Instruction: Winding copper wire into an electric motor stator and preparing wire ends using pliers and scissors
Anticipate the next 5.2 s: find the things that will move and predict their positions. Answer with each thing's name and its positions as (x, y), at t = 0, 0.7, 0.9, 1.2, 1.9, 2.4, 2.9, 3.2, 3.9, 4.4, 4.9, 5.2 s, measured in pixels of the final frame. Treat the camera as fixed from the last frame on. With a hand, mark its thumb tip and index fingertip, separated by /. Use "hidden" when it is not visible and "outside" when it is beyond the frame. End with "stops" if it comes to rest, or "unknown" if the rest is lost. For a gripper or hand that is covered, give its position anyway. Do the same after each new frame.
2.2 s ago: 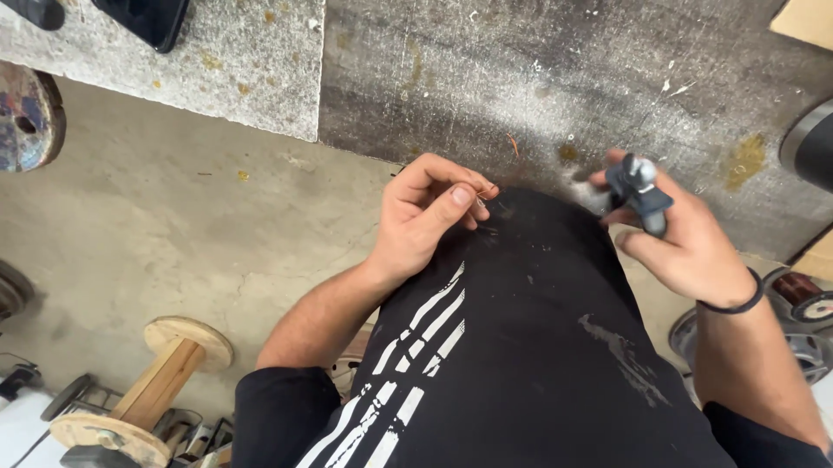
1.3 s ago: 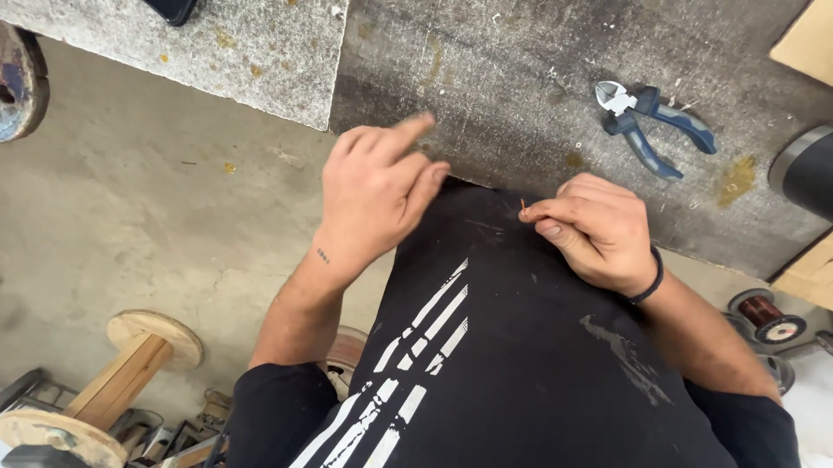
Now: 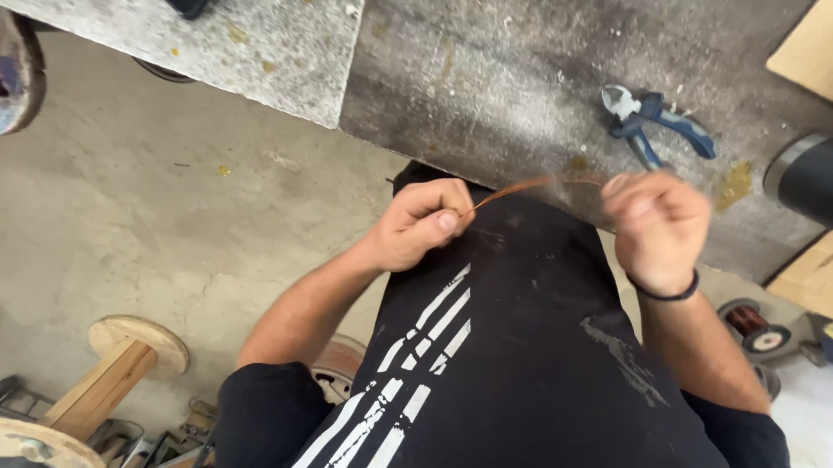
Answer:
short piece of copper wire: (523, 186) (456, 196) (440, 183) (417, 162) (427, 202) (487, 182) (492, 150) (543, 164) (576, 183) (284, 183) (126, 110) outside
spool of cream twine: hidden hidden hidden hidden hidden hidden hidden hidden outside outside (225, 40) (201, 2)
left hand: (458, 219)/(453, 236) (435, 217)/(414, 233) (404, 213)/(386, 226) (385, 191)/(385, 200) (378, 218)/(370, 227) (441, 207)/(429, 216) (461, 178)/(446, 190) (551, 170)/(545, 173) (501, 202)/(500, 201) (251, 211)/(256, 212) (67, 154)/(78, 153) outside
right hand: (625, 200)/(613, 202) (472, 183)/(472, 175) (599, 106)/(591, 113) (449, 173)/(451, 148) (551, 161)/(548, 169) (449, 200)/(445, 200) (748, 134)/(724, 134) (570, 180)/(567, 156) outside (438, 34)/outside (211, 65)/outside (198, 38)/outside

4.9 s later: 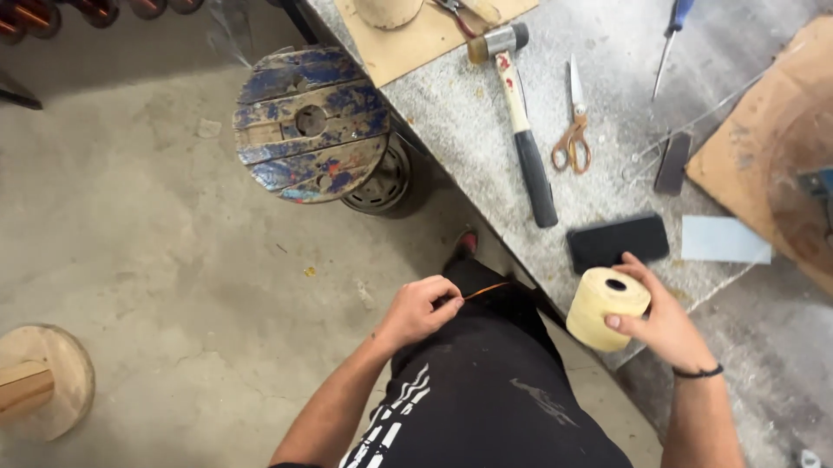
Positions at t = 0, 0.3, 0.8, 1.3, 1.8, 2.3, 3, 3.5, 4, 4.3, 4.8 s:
short piece of copper wire: (487, 289) (468, 199) (504, 151) (539, 104) (574, 57) (546, 43) (508, 25) stops
spool of cream twine: (608, 308) (615, 292) (556, 243) (503, 177) (558, 104) (561, 87) (508, 87) (509, 79) (495, 61) (500, 73) (500, 73)
mallet with white and black handle: (519, 124) (519, 124) (519, 124) (519, 124) (592, 67) stops
strand of white twine: hidden hidden hidden hidden hidden hidden hidden hidden (566, 253) (480, 106) (424, 5)
left hand: (458, 300)/(458, 301) (452, 198)/(452, 202) (483, 105)/(478, 112) (493, 73)/(485, 82) (559, 41)/(554, 49) (471, 49)/(479, 51) (475, 90)/(511, 46) (480, 117)/(522, 58) (473, 94)/(489, 25) (460, 95)/(510, 63) outside
right hand: (606, 321)/(615, 270) (609, 306)/(621, 251) (523, 257)/(583, 221) (466, 185)/(533, 166) (520, 112)/(590, 97) (523, 98)/(593, 79) (476, 102)/(541, 100) (507, 62)/(495, 79) (597, 300)/(565, 316) (429, 147)/(439, 145) (535, 23)/(530, 41)

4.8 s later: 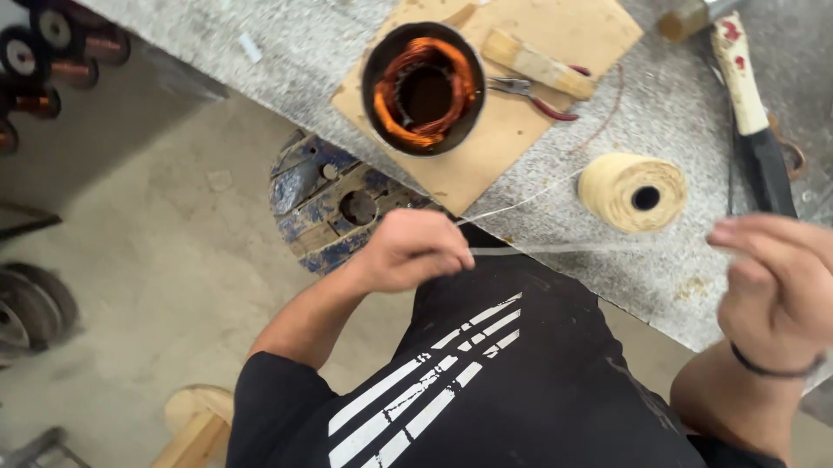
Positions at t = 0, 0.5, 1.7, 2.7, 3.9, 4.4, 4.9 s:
strand of white twine: (573, 247) (408, 48) (450, 172) (444, 160) outside outside (824, 308)
left hand: (464, 262)/(471, 263) (319, 111)/(325, 95) (424, 165)/(368, 114) (420, 170)/(364, 125) (686, 217)/(678, 212) (783, 212)/(801, 212) outside
right hand: (758, 263)/(725, 240) (504, 3)/(513, 25) (465, 147)/(468, 149) (467, 148)/(470, 144) outside unknown

